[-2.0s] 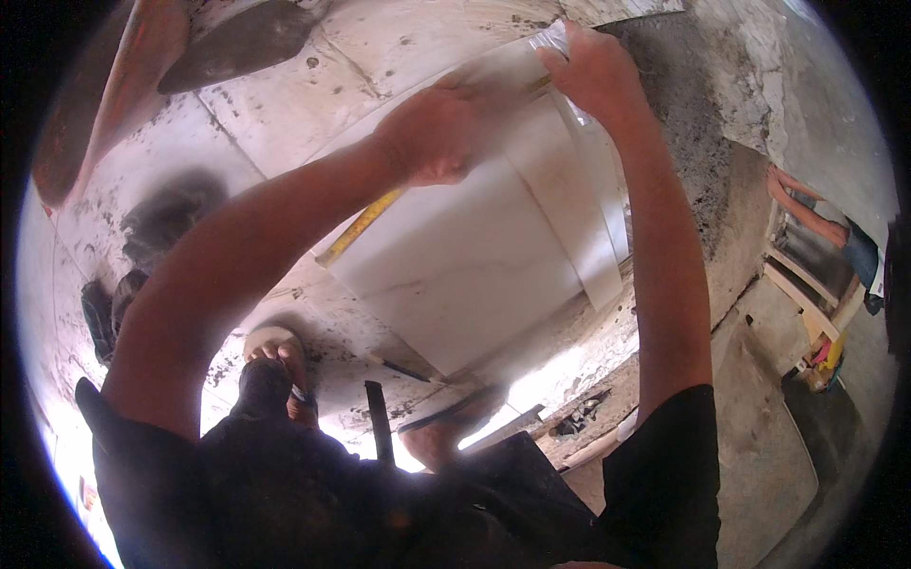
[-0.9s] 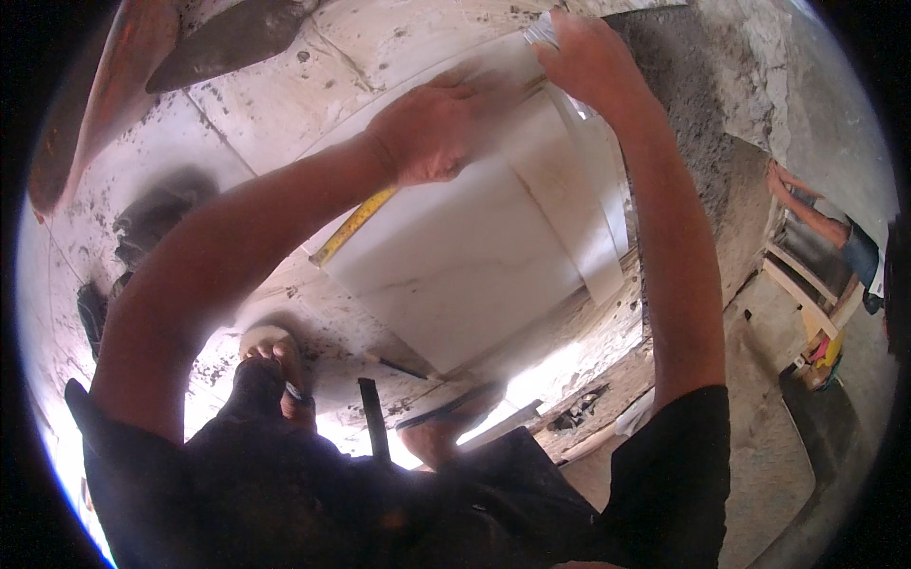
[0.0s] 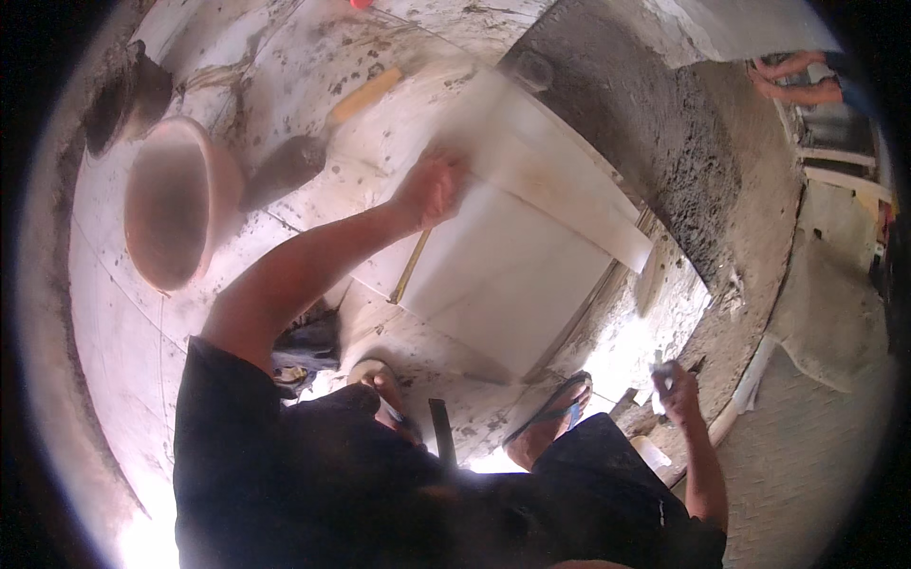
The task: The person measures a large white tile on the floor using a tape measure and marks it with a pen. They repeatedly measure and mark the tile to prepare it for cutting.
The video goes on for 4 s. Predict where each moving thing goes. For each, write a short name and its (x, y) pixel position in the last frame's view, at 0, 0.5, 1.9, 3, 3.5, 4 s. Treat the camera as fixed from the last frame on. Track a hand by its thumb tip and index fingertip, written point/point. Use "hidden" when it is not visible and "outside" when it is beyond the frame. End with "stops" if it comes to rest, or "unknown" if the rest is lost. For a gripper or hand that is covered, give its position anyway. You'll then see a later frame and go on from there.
tape measure with yellow blade: (531, 73) (538, 74) (531, 86) (479, 74) (485, 76) (315, 248)
long narrow tile strip: (562, 199) (562, 199) (549, 195) (647, 303) stops
small rectangular tile offcut: (660, 384) (623, 405) (601, 409) stops
left hand: (463, 187)/(469, 159) (437, 205)/(457, 174) (442, 53)/(425, 59) (364, 123)/(357, 126) (416, 7)/(415, 15) (320, 251)/(298, 244)
right hand: (654, 371)/(653, 371) (606, 417)/(613, 411) (618, 280)/(633, 237) (629, 386)/(652, 371) (636, 381)/(665, 361) (642, 381)/(665, 362)

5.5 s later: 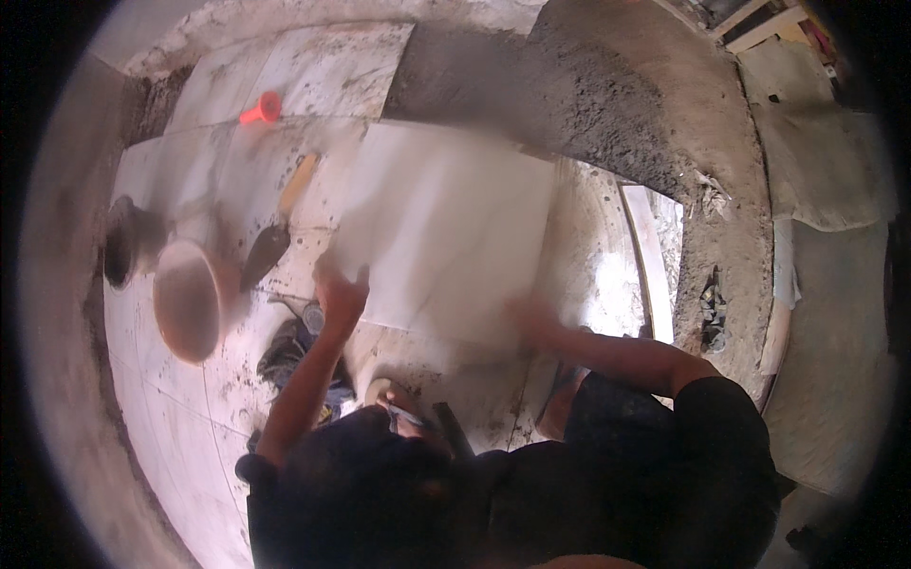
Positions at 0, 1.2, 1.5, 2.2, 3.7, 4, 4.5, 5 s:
large white tile: (444, 230) (426, 235) (422, 233) (458, 111) (427, 133) (459, 109) stops
small rectangular tile offcut: (617, 359) (617, 359) (617, 359) (617, 359) (617, 359) (617, 359) (601, 262) (530, 62)
left hand: (354, 275)/(321, 254) (337, 262)/(312, 268) (323, 241)/(329, 266) (374, 101)/(363, 111) (382, 145)/(343, 130) (440, 160)/(416, 122) (471, 158)/(442, 127) (473, 165)/(444, 134)
right hand: (490, 318)/(499, 303) (508, 301)/(525, 298) (530, 282)/(534, 286) (557, 135)/(558, 151) (594, 163)/(595, 169) (611, 380)/(616, 347) (603, 262)/(594, 250) (518, 59)/(531, 62)

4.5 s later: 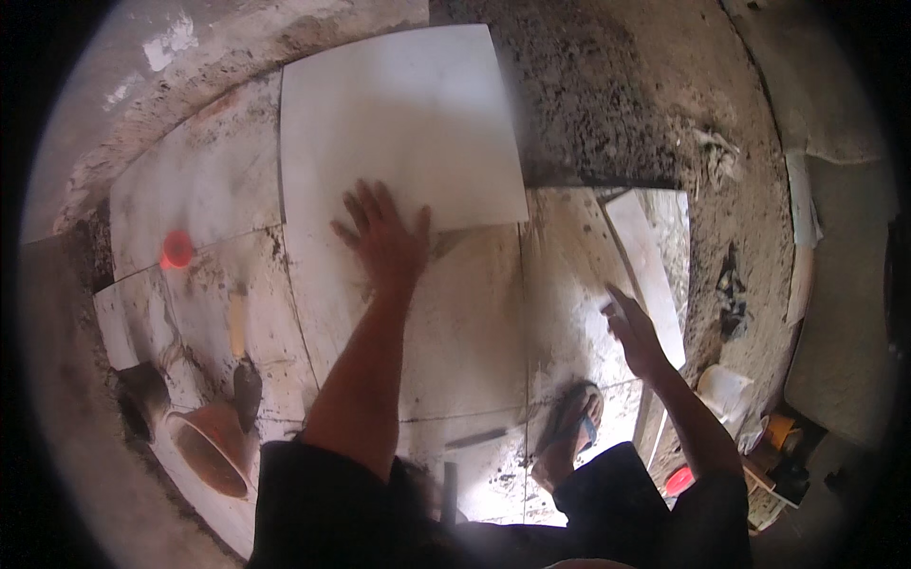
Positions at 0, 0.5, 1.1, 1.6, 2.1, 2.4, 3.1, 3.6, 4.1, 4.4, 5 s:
small rectangular tile offcut: (612, 307) (470, 34) (469, 45) (462, 37) (457, 44) (458, 42) (459, 46) stops
right hand: (614, 312)/(602, 291) (452, 35)/(473, 31) (453, 47)/(463, 36) (425, 60)/(464, 30) (455, 34)/(471, 29) (443, 48)/(468, 37) (442, 36)/(463, 36) (445, 36)/(463, 34) (440, 43)/(456, 39) stops

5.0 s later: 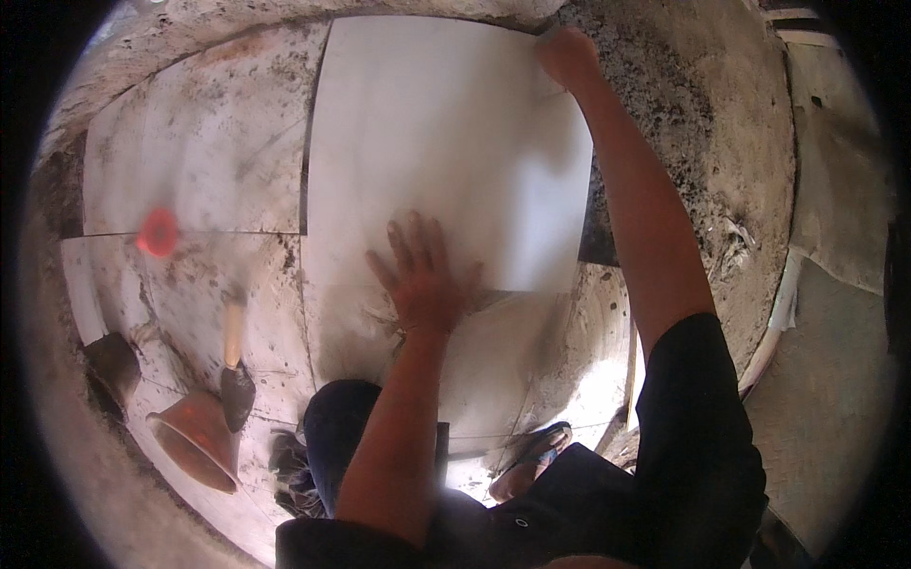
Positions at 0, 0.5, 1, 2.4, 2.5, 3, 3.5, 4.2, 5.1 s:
large white tile: (447, 149) (447, 149) (447, 149) (447, 149) (447, 145) (455, 124) (453, 197) (437, 329) (435, 321)
small rectangular tile offcut: (549, 64) (551, 66) (558, 54) (639, 187) stops
left hand: (476, 264)/(430, 220) (477, 264)/(431, 219) (480, 264)/(433, 218) (473, 262)/(427, 221) (470, 259)/(425, 219) (346, 282)/(332, 270) (298, 326)/(330, 290) (327, 426)/(343, 397) (349, 417)/(340, 417)
right hand: (542, 50)/(553, 50) (540, 51)/(552, 51) (550, 45)/(554, 46) (566, 182)/(572, 184) (560, 174)/(573, 174) (577, 146)/(587, 154) (602, 234)/(588, 234) (562, 346)/(554, 337) (542, 334)/(549, 324)

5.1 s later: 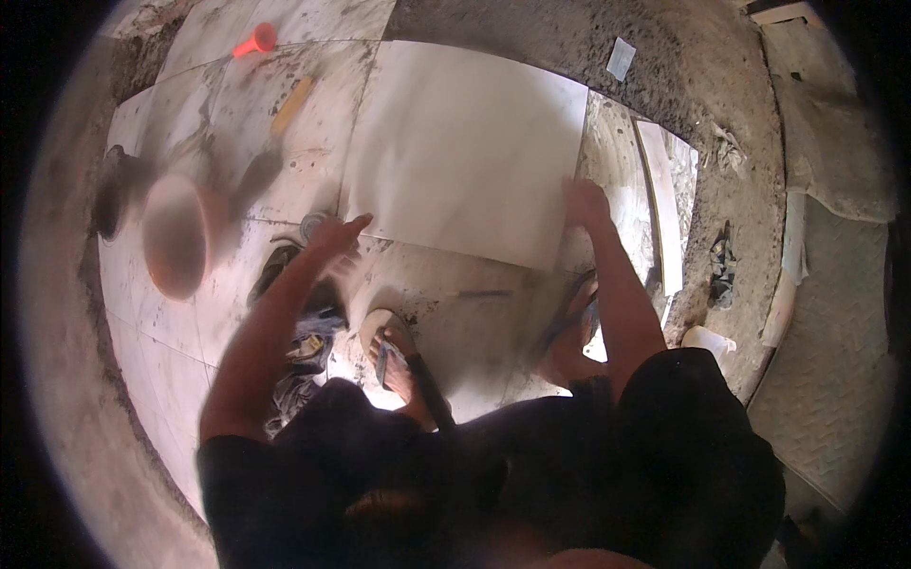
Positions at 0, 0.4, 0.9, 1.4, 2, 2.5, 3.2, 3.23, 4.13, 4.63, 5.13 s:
tape measure with yellow blade: (315, 226) (326, 226) (331, 228) (465, 237) (508, 282) (512, 294) (511, 307) (515, 311) (384, 250) (384, 256) (372, 259)
left hand: (368, 218)/(353, 243) (340, 239)/(318, 201) (343, 245)/(322, 210) (465, 185)/(485, 202) (486, 209)/(534, 251) (521, 243)/(544, 274) (532, 334)/(531, 330) (530, 334)/(526, 333) (377, 237)/(393, 238) (369, 244)/(387, 241) (359, 249)/(376, 245)
right hand: (564, 191)/(570, 189) (574, 199)/(584, 198) (585, 244)/(586, 231) (489, 276)/(482, 209) (547, 294)/(517, 249) (538, 282)/(526, 245) (535, 282)/(516, 254) (536, 278)/(516, 251) (549, 80)/(545, 71) (531, 70)/(527, 65) (541, 77)/(536, 74)

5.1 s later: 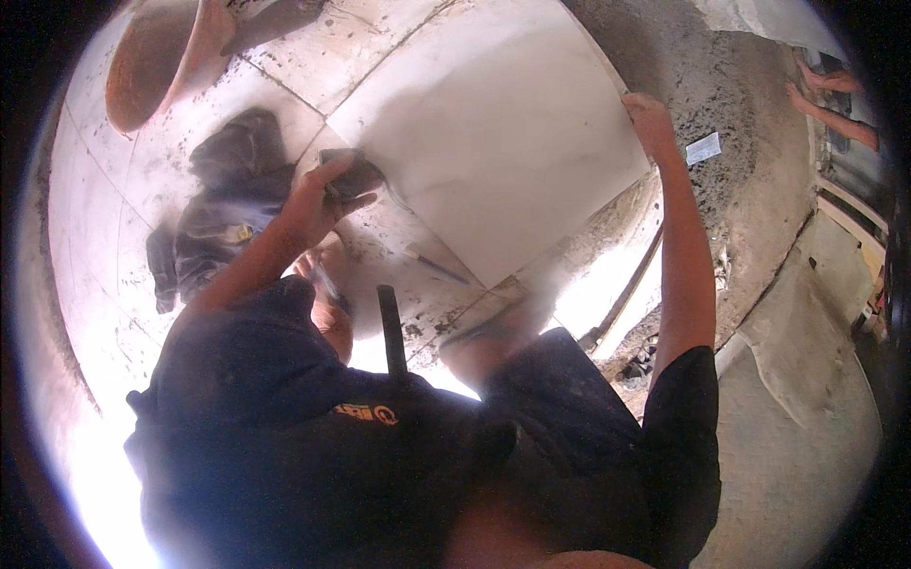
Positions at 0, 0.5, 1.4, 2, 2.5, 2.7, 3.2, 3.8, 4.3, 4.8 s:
tape measure with yellow blade: (352, 174) (405, 241) (364, 246) (476, 315) (375, 254) (381, 266) (386, 256) (378, 120) (360, 65) (316, 92)
long narrow tile strip: (629, 306) (629, 306) (629, 306) (629, 306) (629, 306) (629, 306) (629, 306) (629, 306) (629, 306) (648, 273)
left hand: (343, 156)/(363, 159) (409, 199)/(435, 223) (364, 197)/(405, 220) (460, 363)/(470, 303) (404, 259)/(393, 256) (404, 263)/(400, 261) (391, 255)/(397, 247) (380, 120)/(371, 109) (353, 76)/(353, 75) (343, 99)/(336, 102)
right hand: (630, 105)/(627, 98) (428, 235)/(429, 194) (372, 231)/(377, 218) (496, 356)/(526, 339) (607, 288)/(601, 287) (633, 275)/(625, 274) (614, 262)/(608, 257) (586, 298)/(589, 284) (558, 282)/(563, 272) (595, 314)/(627, 317)

